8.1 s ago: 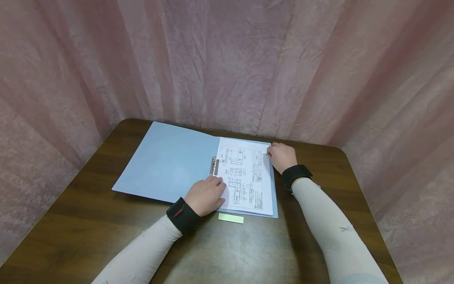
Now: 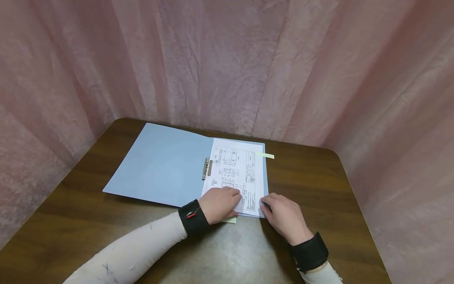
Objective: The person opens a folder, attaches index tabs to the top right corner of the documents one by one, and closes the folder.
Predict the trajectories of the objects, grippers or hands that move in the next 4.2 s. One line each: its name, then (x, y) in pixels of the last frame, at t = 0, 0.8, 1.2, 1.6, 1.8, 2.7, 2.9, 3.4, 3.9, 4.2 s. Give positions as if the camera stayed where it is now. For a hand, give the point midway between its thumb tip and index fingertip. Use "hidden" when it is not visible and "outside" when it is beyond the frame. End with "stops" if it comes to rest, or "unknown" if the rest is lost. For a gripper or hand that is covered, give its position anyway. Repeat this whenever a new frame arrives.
left hand: (236, 207) (236, 206) (233, 204) (234, 202) (234, 202) (234, 202) (235, 202) (234, 201) stops

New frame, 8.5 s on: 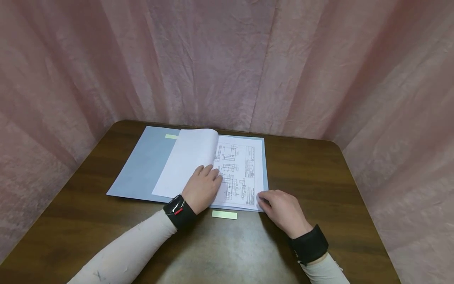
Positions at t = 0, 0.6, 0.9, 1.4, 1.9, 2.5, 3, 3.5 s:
pad of green index tabs: (224, 215) (224, 215) (224, 215) (224, 215) (226, 214) (227, 213) (230, 210) (237, 188)
left hand: (216, 183) (221, 198) (221, 207) (219, 214) (219, 215) (219, 213) (221, 210) (227, 192)

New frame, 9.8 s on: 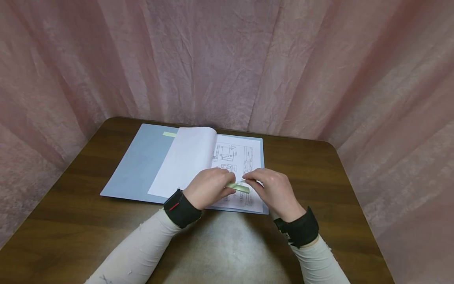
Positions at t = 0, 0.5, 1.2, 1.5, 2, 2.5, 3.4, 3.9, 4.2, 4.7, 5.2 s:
pad of green index tabs: (238, 188) (239, 187) (240, 190) (238, 189) (233, 189) (229, 202) (228, 217) stops
pale green index tab: (240, 182) (239, 184) (240, 183) (241, 181) (242, 178) (243, 177) (242, 178) (242, 178) (242, 177) (244, 177) (249, 174)
left hand: (231, 189) (232, 189) (233, 191) (232, 190) (226, 192) (222, 203) (220, 216) (219, 217) (220, 216) (225, 201) (225, 199)
right hand: (242, 181) (242, 185) (242, 183) (245, 181) (247, 179) (248, 178) (247, 178) (247, 178) (247, 178) (248, 178) (253, 175)

